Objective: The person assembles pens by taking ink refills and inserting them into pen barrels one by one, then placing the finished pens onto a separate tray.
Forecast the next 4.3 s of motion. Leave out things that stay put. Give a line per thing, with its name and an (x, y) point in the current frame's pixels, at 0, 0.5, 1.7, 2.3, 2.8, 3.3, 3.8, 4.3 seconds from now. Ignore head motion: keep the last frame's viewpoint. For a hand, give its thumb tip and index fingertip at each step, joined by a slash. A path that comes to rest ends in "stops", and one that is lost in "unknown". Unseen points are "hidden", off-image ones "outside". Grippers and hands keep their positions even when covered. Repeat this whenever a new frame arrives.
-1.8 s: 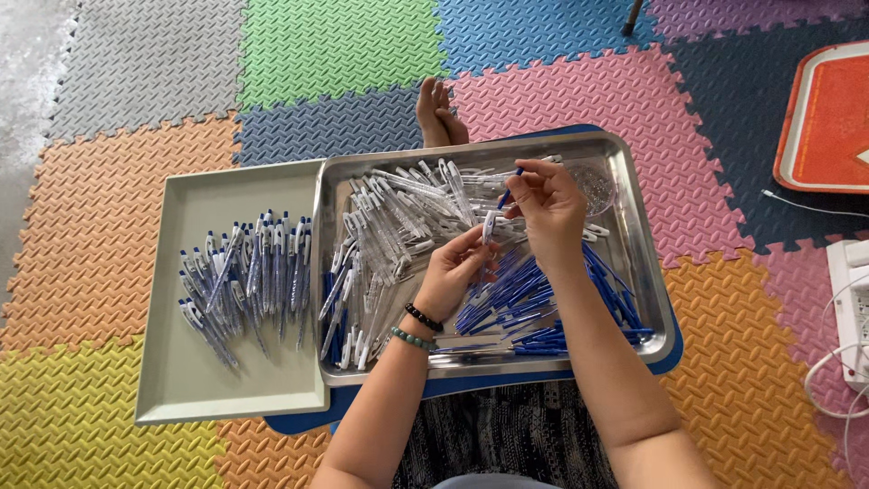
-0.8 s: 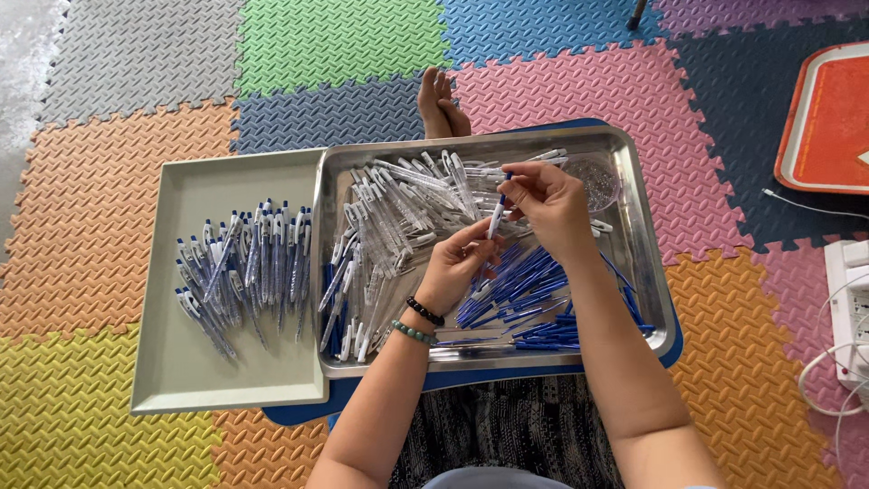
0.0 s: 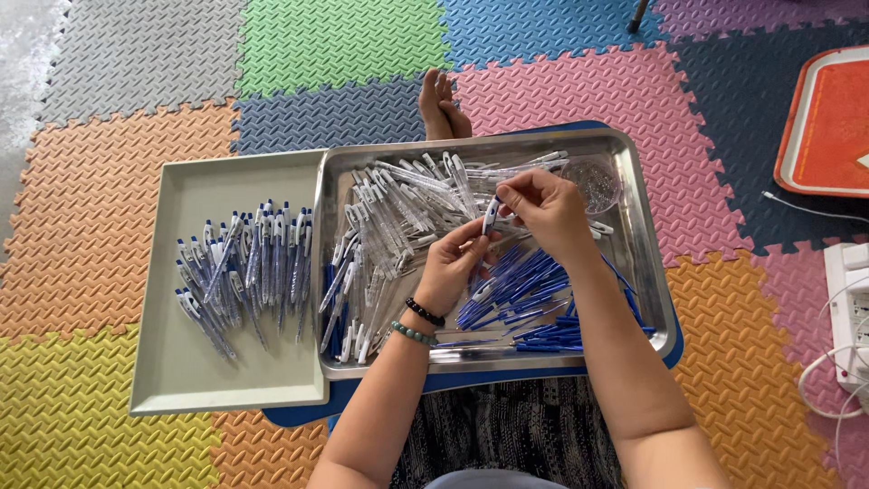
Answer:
clear pen barrel with white clip: (486, 230) (487, 231) (486, 229) (484, 226) (486, 231) (484, 227) (451, 210) (243, 238)
left hand: (487, 240)/(489, 217) (486, 241)/(489, 219) (486, 238)/(489, 217) (483, 235)/(485, 214) (486, 240)/(488, 220) (475, 230)/(485, 216) (450, 221)/(451, 206) (252, 259)/(243, 235)
right hand: (498, 191)/(502, 191) (499, 196)/(502, 199) (502, 190)/(504, 192) (501, 190)/(498, 181) (498, 198)/(498, 198) (498, 196)/(497, 189) (553, 208)/(552, 205) (523, 257)/(524, 254)

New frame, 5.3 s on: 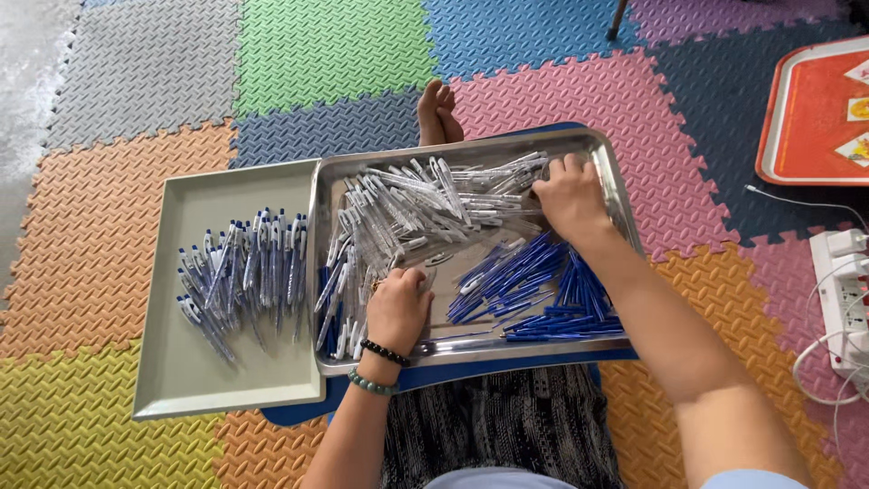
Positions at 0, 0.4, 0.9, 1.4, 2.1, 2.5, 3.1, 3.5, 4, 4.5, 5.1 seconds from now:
clear pen barrel with white clip: hidden hidden hidden (439, 217) (456, 215) (466, 215) (460, 227) (467, 239) (461, 242) (453, 237) (466, 238)
blue ink refill: hidden hidden hidden hidden hidden hidden hidden hidden (509, 231) (495, 252) (504, 184)
left hand: (431, 297)/(422, 283) (431, 298)/(422, 284) (431, 288)/(426, 284) (414, 209)/(396, 192) (430, 223)/(417, 220) (440, 226)/(429, 223) (459, 243)/(458, 213) (489, 264)/(484, 253) (493, 266)/(487, 255) (490, 260)/(484, 249) (461, 239)/(475, 234)
right hand: (541, 190)/(547, 192) (540, 189)/(543, 190) (526, 187)/(530, 184) (523, 211)/(528, 202) (520, 193)/(526, 189) (507, 195)/(513, 194) (515, 283)/(516, 278) (509, 268)/(513, 263) (496, 239)/(504, 209) (497, 239)/(493, 241) (498, 189)/(501, 177)

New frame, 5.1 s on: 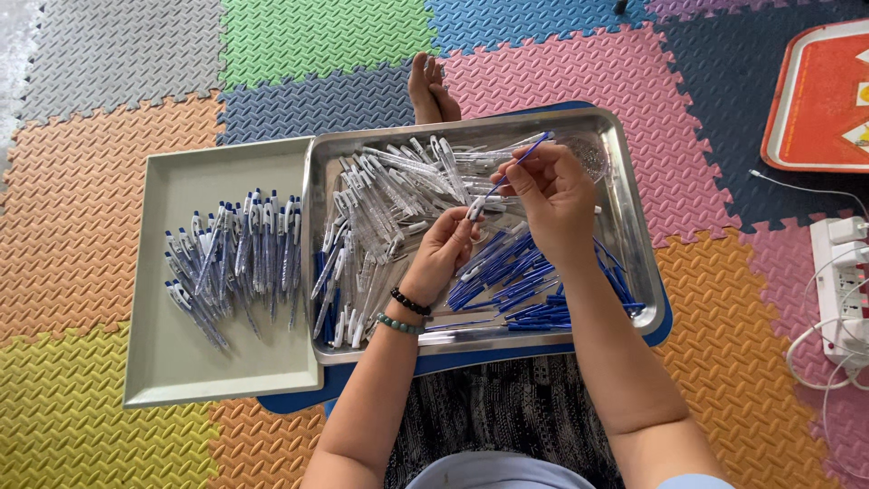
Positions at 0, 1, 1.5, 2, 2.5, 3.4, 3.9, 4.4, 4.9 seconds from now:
clear pen barrel with white clip: (470, 220) (482, 228) (473, 229) (470, 225) (470, 224) (469, 224) (451, 221) (446, 216) (455, 216)
short blue pen plunger: hidden hidden hidden hidden hidden (564, 208) (468, 193) (468, 195) (475, 208)
left hand: (465, 221)/(479, 216) (480, 234)/(487, 216) (473, 227)/(478, 208) (467, 224)/(473, 206) (467, 224)/(473, 206) (466, 225)/(472, 206) (449, 219)/(455, 203) (446, 215)/(444, 198) (469, 225)/(460, 204)
right hand: (509, 169)/(513, 156) (486, 194)/(488, 186) (577, 177)/(579, 172) (587, 235)/(585, 235) (590, 201)/(588, 194) (562, 215)/(572, 207) (458, 197)/(465, 163) (465, 206)/(468, 179) (474, 193)/(476, 183)

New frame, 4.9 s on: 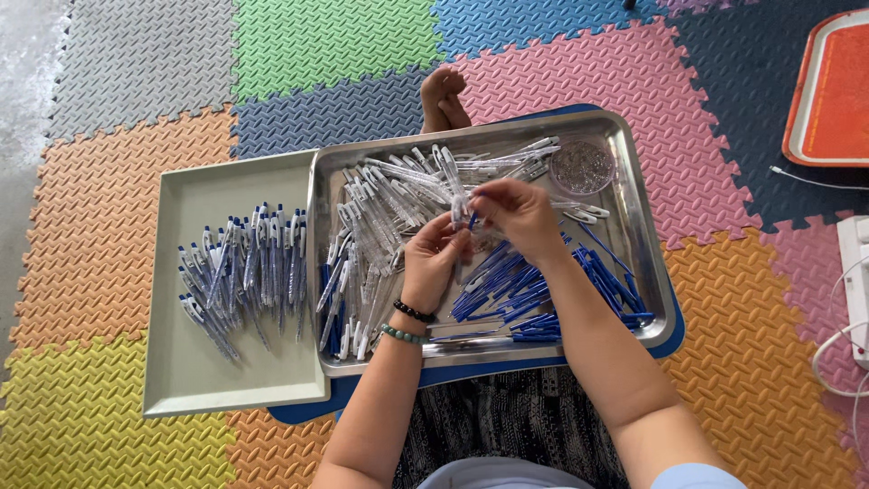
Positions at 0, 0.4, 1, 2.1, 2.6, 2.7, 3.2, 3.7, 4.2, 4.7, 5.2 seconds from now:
clear pen barrel with white clip: (456, 225) (474, 231) (475, 230) (469, 227) (470, 228) (470, 228) (472, 228) (471, 222) (385, 209) (256, 243) hidden
short blue pen plunger: (474, 217) (494, 196) (491, 202) (480, 201) (480, 202) (480, 203) (484, 202) (483, 198) (389, 186) hidden hidden
left hand: (469, 233)/(461, 213) (483, 246)/(474, 224) (481, 245)/(474, 223) (474, 238)/(469, 221) (474, 239)/(469, 221) (475, 241)/(470, 222) (478, 241)/(473, 221) (475, 234)/(465, 207) (394, 225)/(383, 196) (267, 257)/(252, 240) (412, 272)/(408, 263)
right hand: (472, 203)/(474, 192) (500, 175)/(509, 173) (493, 183)/(499, 177) (480, 191)/(483, 193) (480, 193)/(482, 198) (479, 196)/(484, 200) (482, 192)/(488, 200) (488, 185)/(486, 184) (516, 203)/(515, 193) (610, 206)/(612, 199) (590, 217)/(594, 208)

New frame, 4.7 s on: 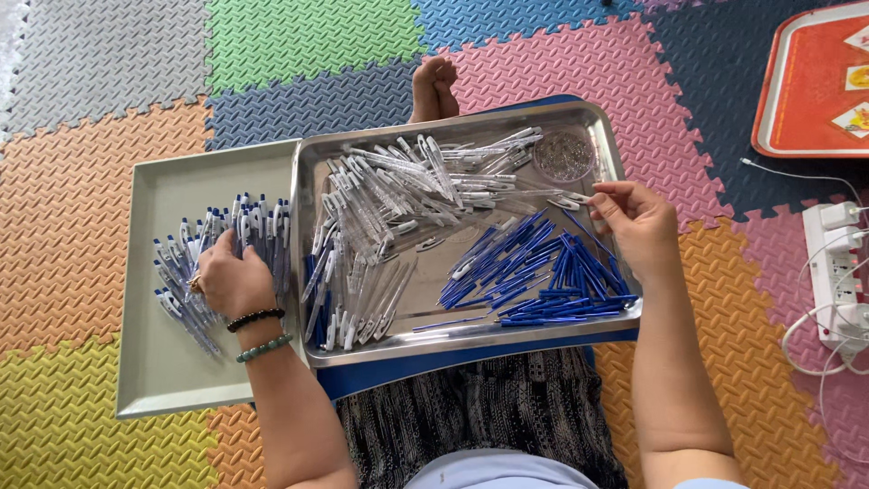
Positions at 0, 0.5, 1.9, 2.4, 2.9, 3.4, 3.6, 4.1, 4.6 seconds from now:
clear pen barrel with white clip: (559, 194) (559, 201) (563, 263) (473, 198) (465, 203) (470, 206) (470, 205) (460, 203) (461, 208)
left hand: (249, 251)/(233, 235) (400, 264)/(396, 255) (515, 285)/(494, 241) (476, 216)/(475, 203) (466, 218)/(461, 205) (472, 222)/(468, 207) (471, 221)/(467, 206) (464, 222)/(460, 203) (462, 223)/(462, 207)
right hand: (596, 194)/(598, 188) (575, 207)/(579, 198) (580, 215)/(579, 228) (584, 150)/(588, 149) (574, 151)/(578, 142) (567, 150)/(573, 142) (570, 145)/(574, 142) (543, 153)/(543, 137) (487, 194)/(490, 181)

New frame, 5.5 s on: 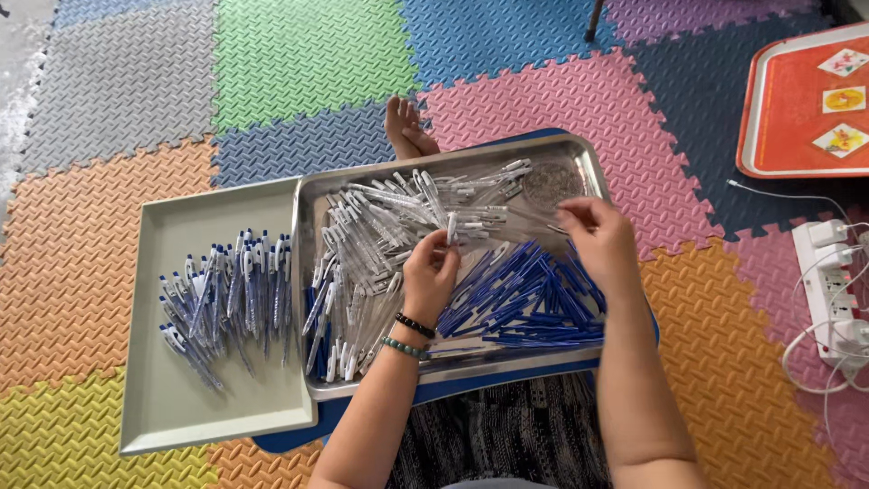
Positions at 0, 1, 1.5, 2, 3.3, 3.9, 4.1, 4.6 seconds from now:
clear pen barrel with white clip: (451, 235) (453, 215) (457, 223) (473, 241) (444, 232) (441, 233) (441, 233) (448, 236)
blue ink refill: hidden hidden hidden hidden hidden hidden (471, 282) (491, 215)
left hand: (454, 250)/(449, 232) (452, 228)/(448, 212) (459, 238)/(455, 220) (476, 259)/(473, 236) (447, 240)/(443, 220) (444, 237)/(440, 218) (443, 238)/(439, 218) (453, 244)/(447, 223)
right hand: (559, 213)/(562, 205) (621, 240)/(625, 236) (619, 234)/(623, 229) (488, 208)/(495, 199) (468, 268)/(463, 266) (480, 284)/(485, 275) (478, 285)/(483, 275) (489, 223)/(501, 184)

